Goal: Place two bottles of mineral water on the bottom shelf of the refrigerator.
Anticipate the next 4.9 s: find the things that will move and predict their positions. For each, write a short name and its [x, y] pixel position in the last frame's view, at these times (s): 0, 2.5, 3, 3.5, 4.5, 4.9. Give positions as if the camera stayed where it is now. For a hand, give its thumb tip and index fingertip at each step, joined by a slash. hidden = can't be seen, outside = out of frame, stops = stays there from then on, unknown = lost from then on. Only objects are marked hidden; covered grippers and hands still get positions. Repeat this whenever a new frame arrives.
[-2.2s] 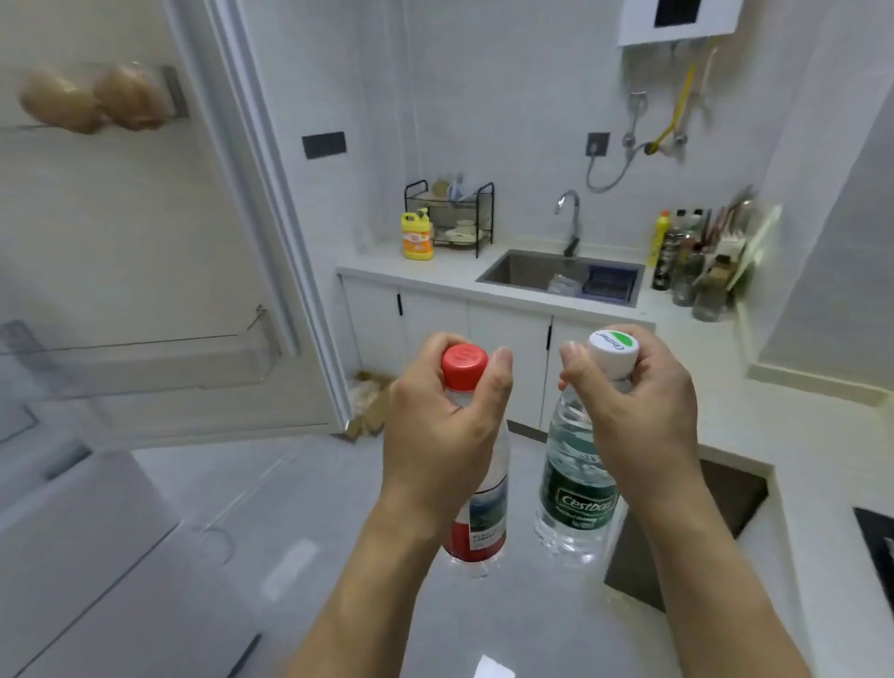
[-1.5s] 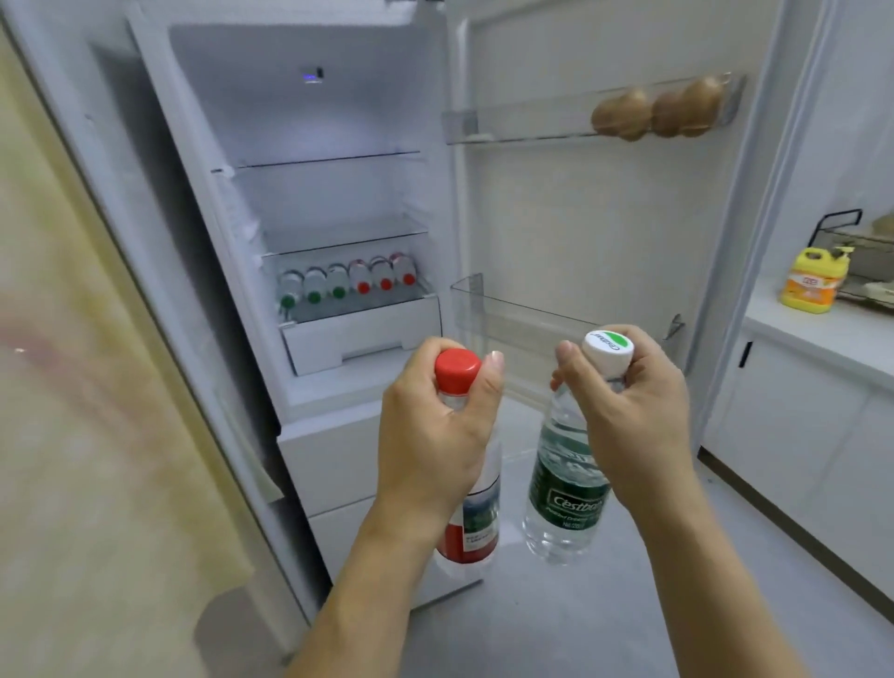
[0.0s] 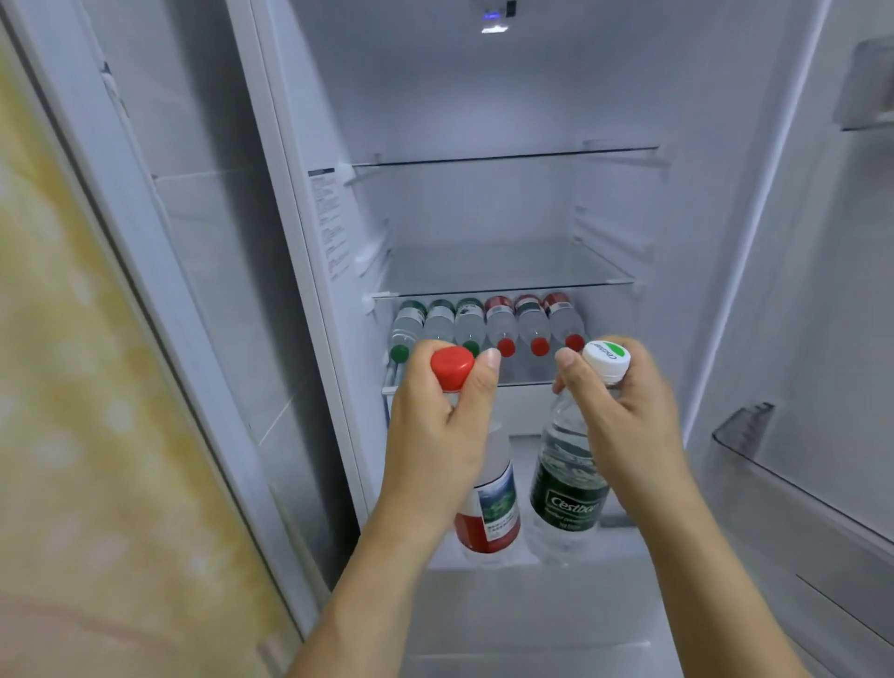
red-capped water bottle: [481, 468] [430, 322] [429, 306] [429, 293] stops
white-capped water bottle with dark green label: [573, 459] [467, 291] [466, 292] stops
left hand: [493, 348]/[478, 366] [441, 352]/[429, 329] unknown
right hand: [564, 350]/[573, 362] [468, 300]/[460, 316] unknown

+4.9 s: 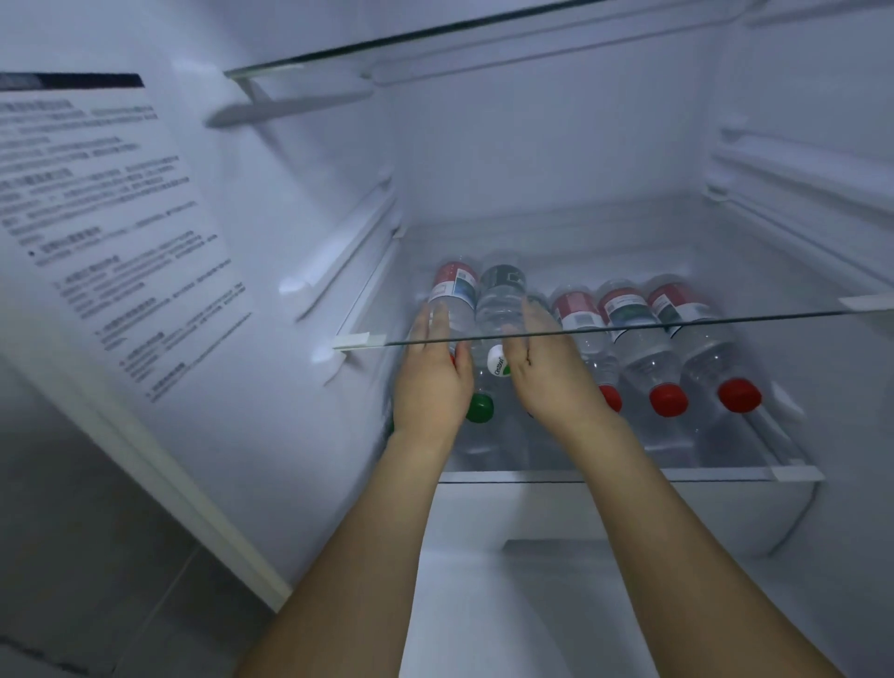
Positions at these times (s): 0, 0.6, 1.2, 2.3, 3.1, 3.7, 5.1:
red-capped water bottle: [453, 301] [430, 322] [430, 322] hidden hidden hidden hidden
left hand: [460, 343]/[445, 304] [446, 393]/[408, 333] [326, 562]/[284, 434] unknown
right hand: [511, 325]/[502, 314] [505, 435]/[529, 365] [380, 532]/[397, 419] unknown

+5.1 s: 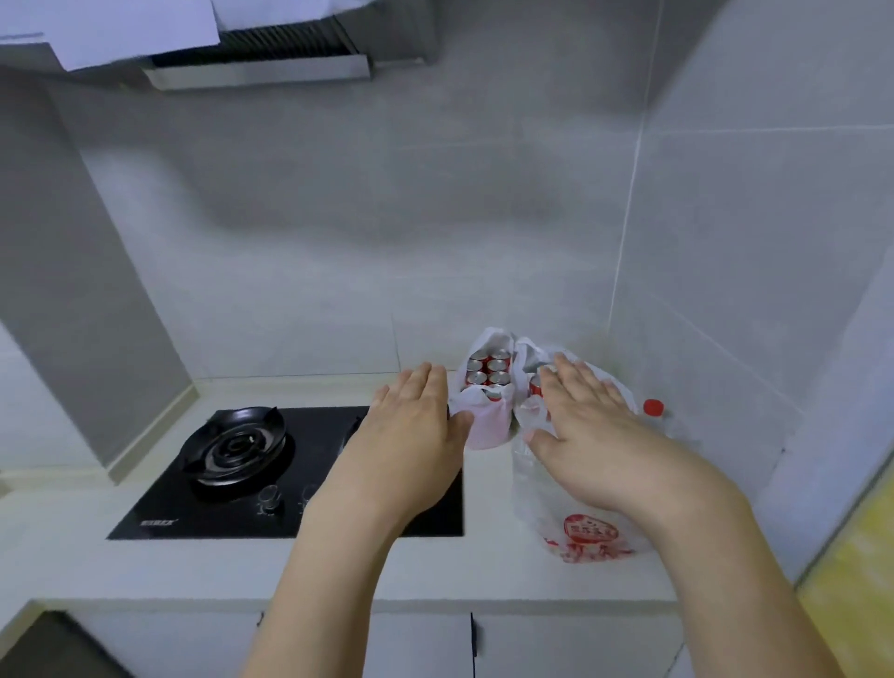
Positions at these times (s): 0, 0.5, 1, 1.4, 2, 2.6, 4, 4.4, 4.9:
green-capped water bottle: [609, 435] [609, 435] [609, 435] [609, 435] [609, 435] [609, 435] [598, 429] [571, 367] [475, 305]
red-capped water bottle: [650, 429] [650, 429] [650, 429] [650, 429] [650, 429] [650, 429] [624, 408] [612, 359] [527, 307]
left hand: [461, 406]/[441, 381] [412, 334]/[395, 302] [372, 306]/[361, 284] [400, 302]/[388, 284] [522, 316]/[520, 301] [597, 403]/[598, 392] [601, 409]/[602, 400] [570, 339]/[570, 334] [471, 250]/[468, 260]
right hand: [531, 416]/[541, 353] [453, 344]/[463, 307] [412, 309]/[420, 283] [443, 311]/[449, 290] [568, 338]/[581, 320] [637, 404]/[641, 405] [607, 389]/[617, 395] [604, 331]/[616, 347] [515, 267]/[526, 285]

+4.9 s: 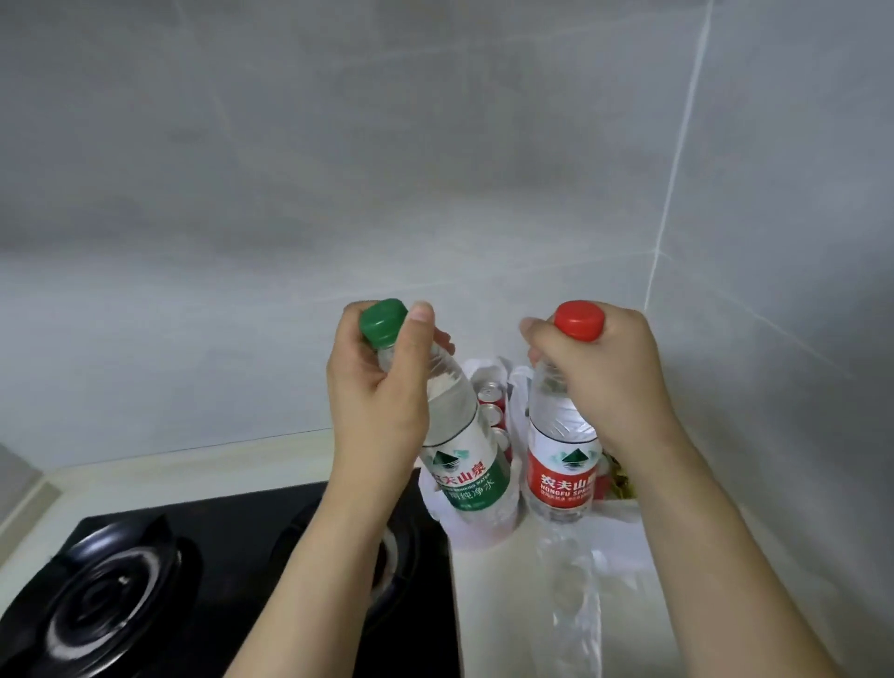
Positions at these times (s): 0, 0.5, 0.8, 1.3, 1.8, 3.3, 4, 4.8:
green-capped water bottle: [447, 424] [232, 507] [120, 579] outside hidden hidden hidden hidden
red-capped water bottle: [566, 424] [392, 445] [294, 463] [66, 649] outside hidden hidden hidden
left hand: [422, 303]/[418, 321] [172, 358]/[193, 393] [17, 425]/[50, 467] outside unknown
right hand: [524, 319]/[545, 345] [315, 344]/[341, 371] [184, 373]/[251, 394] outside unknown

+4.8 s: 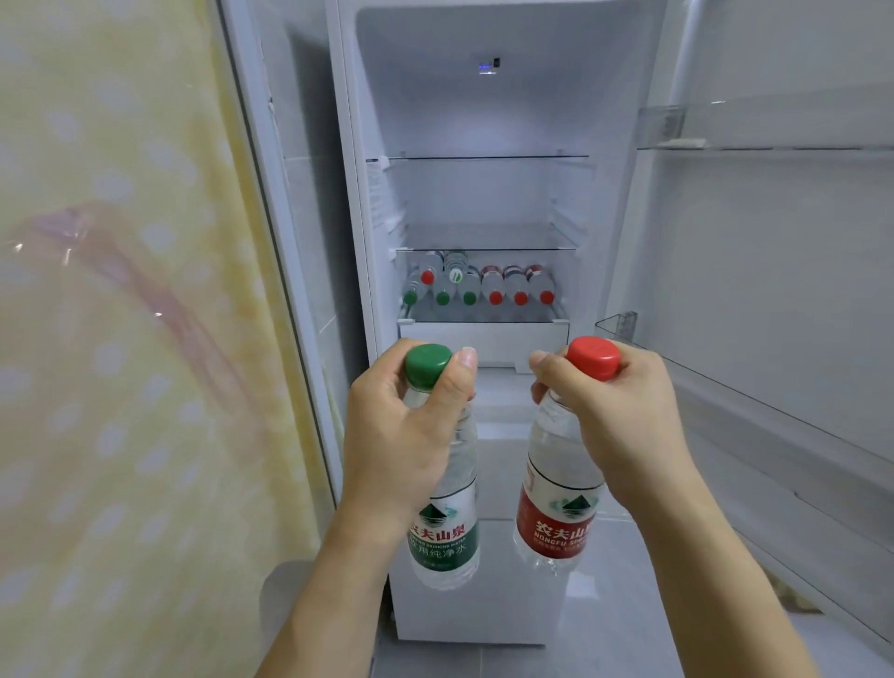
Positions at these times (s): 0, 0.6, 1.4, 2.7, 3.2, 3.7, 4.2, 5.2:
green-capped water bottle: [443, 478] [440, 344] [449, 279] [493, 250] [488, 270] [484, 264] [485, 255] [485, 256]
red-capped water bottle: [564, 463] [512, 326] [502, 279] [547, 262] [547, 266] [552, 259] [544, 260] [521, 267]
left hand: [466, 348]/[461, 382] [454, 266]/[448, 294] [452, 239]/[448, 255] [522, 256]/[513, 249] [513, 295]/[514, 282] [484, 293]/[495, 283] [504, 300]/[516, 278] [501, 282]/[520, 259]
right hand: [536, 354]/[544, 384] [495, 273]/[500, 292] [509, 241]/[514, 262] [569, 243]/[564, 251] [573, 249]/[568, 258] [579, 245]/[574, 251] [568, 248]/[563, 252] [515, 275]/[531, 270]

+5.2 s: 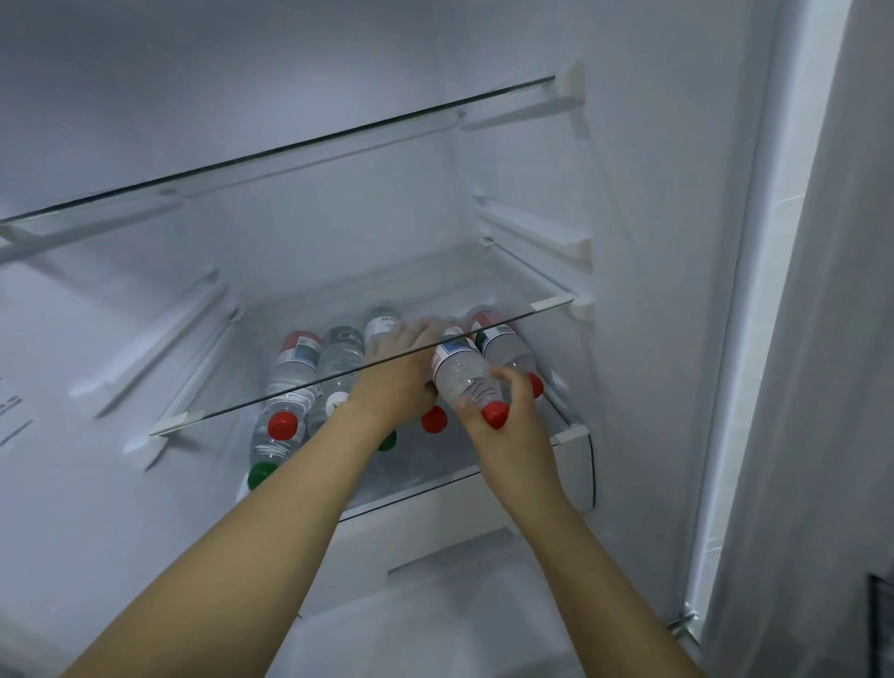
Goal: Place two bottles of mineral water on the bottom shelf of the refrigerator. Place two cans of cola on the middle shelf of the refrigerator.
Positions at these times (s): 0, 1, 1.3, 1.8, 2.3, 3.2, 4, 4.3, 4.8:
red-capped water bottle: [467, 376] [426, 332] [423, 330] [417, 338] [417, 338] [417, 338] hidden hidden hidden
left hand: [433, 381]/[454, 327] [412, 391]/[413, 333] [409, 390]/[411, 333] [399, 395]/[377, 354] [311, 459]/[276, 409] outside unknown
right hand: [458, 393]/[486, 364] [444, 370]/[452, 358] [446, 367]/[452, 373] [438, 404]/[464, 354] [347, 472]/[371, 397] outside unknown

